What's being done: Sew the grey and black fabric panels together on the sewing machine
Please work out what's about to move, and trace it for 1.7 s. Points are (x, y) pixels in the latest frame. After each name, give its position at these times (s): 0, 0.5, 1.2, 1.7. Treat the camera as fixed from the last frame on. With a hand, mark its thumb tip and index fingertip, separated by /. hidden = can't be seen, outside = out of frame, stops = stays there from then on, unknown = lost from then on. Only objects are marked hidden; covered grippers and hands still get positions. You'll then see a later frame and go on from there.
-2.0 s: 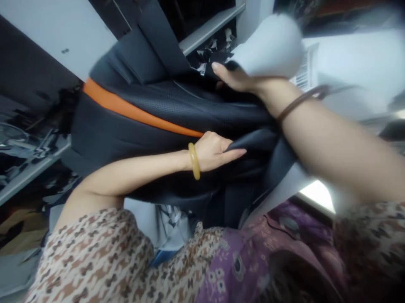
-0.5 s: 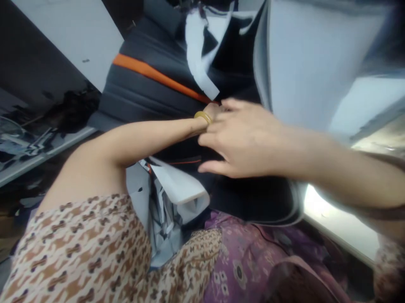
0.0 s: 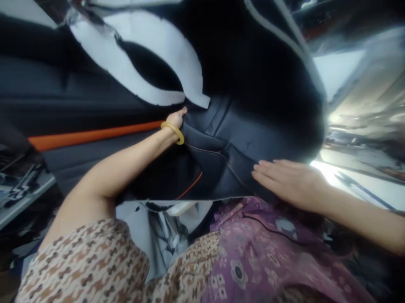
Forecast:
black and grey fabric seat cover with orange stripe: (193, 118) (195, 146) (205, 150) (223, 151)
right hand: (272, 182)/(250, 180) (302, 135)/(286, 130) (302, 167)/(299, 170) (299, 155)/(296, 156)

